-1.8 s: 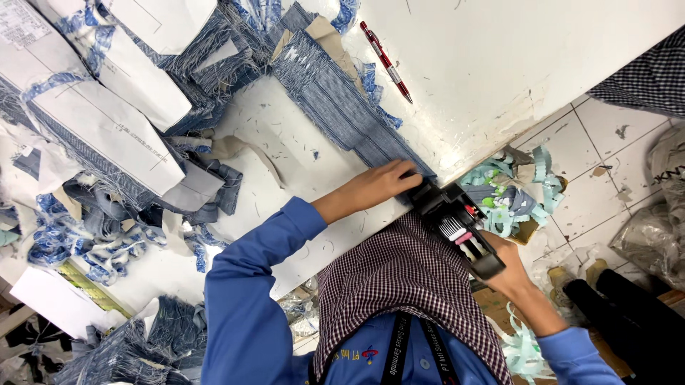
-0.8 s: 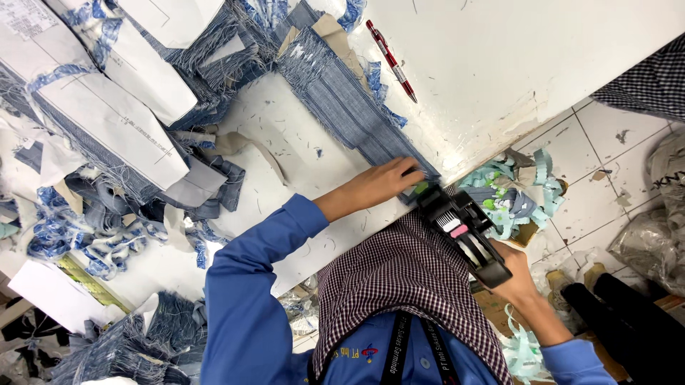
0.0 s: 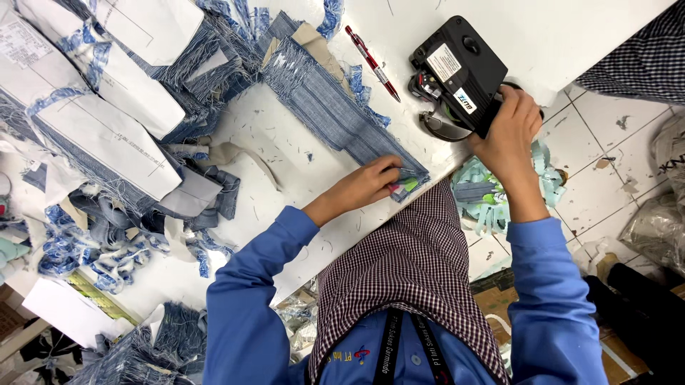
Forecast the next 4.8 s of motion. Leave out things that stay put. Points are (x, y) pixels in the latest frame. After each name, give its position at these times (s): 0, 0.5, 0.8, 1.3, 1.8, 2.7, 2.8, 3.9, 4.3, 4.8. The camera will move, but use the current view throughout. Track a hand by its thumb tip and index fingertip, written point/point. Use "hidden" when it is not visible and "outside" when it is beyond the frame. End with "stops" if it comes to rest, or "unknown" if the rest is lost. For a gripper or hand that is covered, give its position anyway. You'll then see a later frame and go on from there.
tied bundle of denim strips: (332, 107) (327, 101) (327, 101) (323, 101) (326, 109) (321, 118) (321, 110) (324, 102) (323, 106) (326, 112)
pale grey paper strip: hidden (404, 175) (381, 157) (380, 153) (330, 117) hidden hidden hidden hidden hidden
left hand: (396, 191)/(391, 187) (383, 179)/(400, 171) (300, 101)/(293, 76) (388, 185)/(384, 159) (329, 137)/(294, 128) (323, 150)/(314, 117) (320, 145)/(311, 113) (325, 128)/(307, 119) (341, 172)/(340, 167) (352, 183)/(351, 173)
right hand: (478, 145)/(501, 95) (418, 195)/(422, 194) (434, 200)/(441, 197) (406, 170)/(418, 149) (406, 123)/(423, 91) (333, 113)/(372, 58) (310, 116)/(341, 49) (343, 90)/(372, 43) (336, 92)/(365, 44) (364, 124)/(392, 101)

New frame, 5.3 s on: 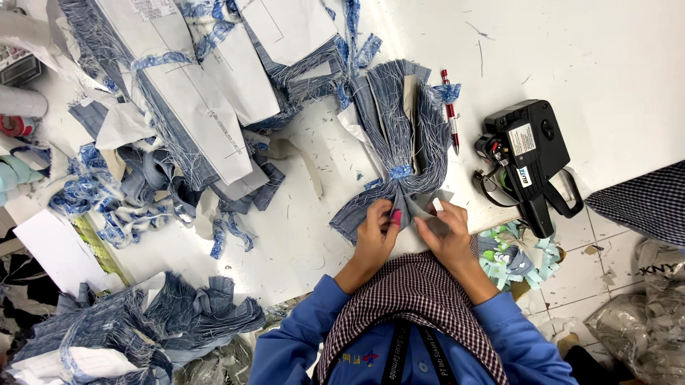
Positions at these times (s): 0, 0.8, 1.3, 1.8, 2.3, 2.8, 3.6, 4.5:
tied bundle of denim strips: (399, 144) (397, 144) (401, 147) (411, 150) (416, 148) (415, 147) (412, 148) (408, 121)
single denim strip: hidden (412, 213) (441, 268) (519, 353) (542, 10) (465, 8) (438, 23) hidden
pale grey paper strip: (430, 201) (430, 222) (430, 234) (459, 295) (549, 39) outside outside hidden
left hand: (398, 223)/(389, 207) (398, 209)/(394, 196) (392, 192)/(396, 201) (410, 211)/(406, 204) (417, 223)/(406, 211) (403, 159)/(391, 135) (397, 225)/(385, 197) (433, 214)/(403, 187)
right hand: (421, 224)/(442, 218) (408, 233)/(417, 219) (454, 308)/(458, 280) (542, 350)/(590, 381) outside (493, 20)/outside (448, 117)/(476, 83) (470, 225)/(468, 222)

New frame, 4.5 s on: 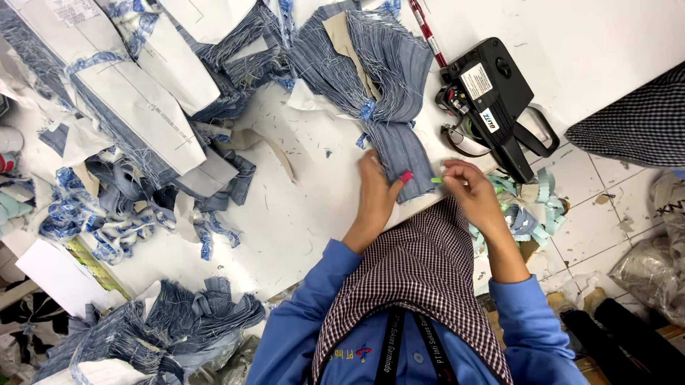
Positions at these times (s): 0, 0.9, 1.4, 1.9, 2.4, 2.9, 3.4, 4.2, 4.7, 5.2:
black label gun: (492, 99) (492, 99) (493, 97) (490, 219) (454, 221) (463, 227) (460, 227) (464, 227) (460, 225) (459, 229)
small green sticker: (437, 180) (420, 182) (432, 179) (432, 179) hidden hidden hidden hidden hidden hidden
left hand: (408, 178)/(376, 157) (418, 186)/(439, 151) (422, 183)/(442, 147) (411, 188)/(423, 180) (414, 182)/(421, 176) (409, 185)/(435, 171) (412, 182)/(430, 173) (415, 182)/(429, 175) (411, 183)/(430, 178) (414, 180)/(436, 173)
right hand: (447, 183)/(445, 180) (428, 182)/(431, 181) (503, 156)/(527, 111) (476, 263)/(490, 275) (458, 267)/(469, 258) (467, 272)/(479, 266) (464, 267)/(476, 266) (469, 268)/(479, 266) (462, 263)/(473, 263) (458, 266)/(470, 267)

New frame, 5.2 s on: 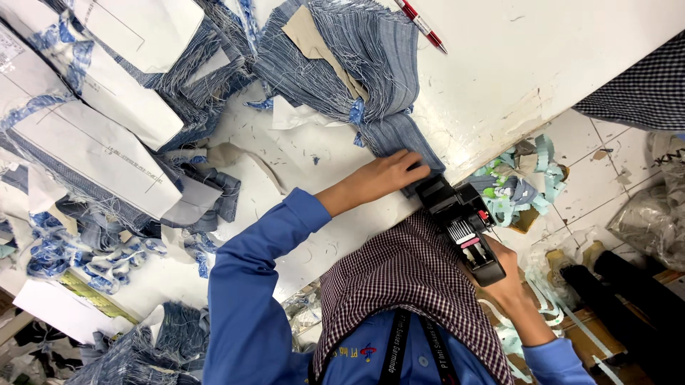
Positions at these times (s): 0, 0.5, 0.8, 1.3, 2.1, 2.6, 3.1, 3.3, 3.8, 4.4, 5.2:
black label gun: (460, 225) (455, 227) (462, 231) (499, 195) (523, 110) (523, 110) (523, 110) (523, 110) (523, 110) (523, 110) (508, 183)
left hand: (410, 180)/(433, 173) (404, 182)/(428, 165) (407, 179)/(437, 165) (406, 179)/(436, 161) (407, 182)/(430, 181) (408, 190)/(420, 174) (410, 190)/(421, 172) (408, 192)/(422, 174) (409, 190)/(424, 175) (408, 190)/(426, 175) (406, 183)/(414, 183)
right hand: (461, 262)/(474, 262) (458, 261)/(465, 255) (468, 268)/(475, 261) (470, 245)/(501, 231) (447, 168)/(444, 163) (433, 179)/(436, 179) (445, 178)/(449, 167) (444, 187)/(445, 187) (456, 195)/(451, 192) (472, 197)/(471, 197) (508, 223)/(520, 223)

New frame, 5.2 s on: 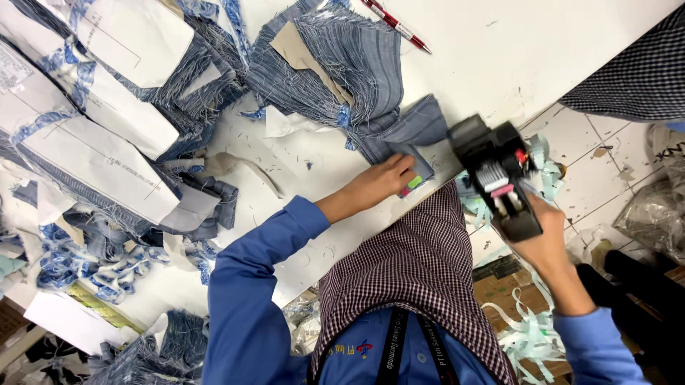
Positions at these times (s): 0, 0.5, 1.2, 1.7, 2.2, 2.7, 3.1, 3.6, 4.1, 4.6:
black label gun: (496, 180) (450, 224) (454, 229) (451, 224) (447, 221) (456, 226) (504, 148) (473, 232) (453, 225) (454, 229)
left hand: (398, 184)/(405, 184) (404, 180)/(411, 175) (403, 182)/(414, 178) (402, 190)/(416, 179) (399, 186)/(421, 175) (399, 186)/(413, 177) (398, 193)/(404, 184) (402, 183)/(409, 181) (400, 182)/(405, 181) (399, 186)/(412, 179)
right hand: (498, 219)/(510, 218) (458, 255)/(464, 247) (466, 271)/(472, 261) (461, 268)/(471, 259) (455, 261)/(464, 251) (462, 268)/(473, 262) (491, 202)/(501, 210) (480, 266)/(486, 264) (468, 268)/(474, 263) (465, 269)/(474, 263)

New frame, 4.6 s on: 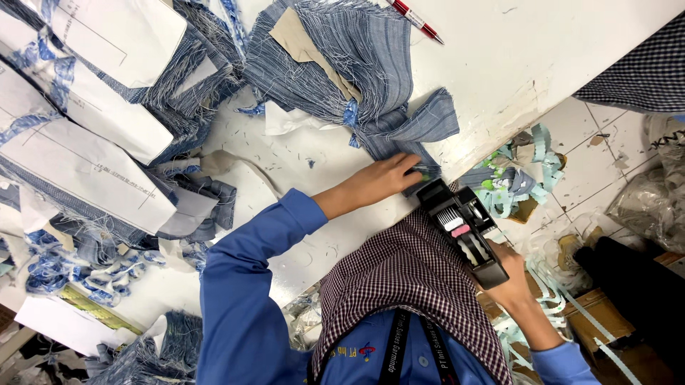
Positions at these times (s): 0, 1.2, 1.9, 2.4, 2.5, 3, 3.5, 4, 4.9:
left hand: (404, 184)/(419, 178) (404, 189)/(419, 179) (408, 185)/(415, 183) (410, 184)/(418, 181) (405, 187)/(421, 176) (406, 188)/(417, 180) (408, 190)/(412, 182) (407, 190)/(414, 183) (405, 187)/(407, 186)

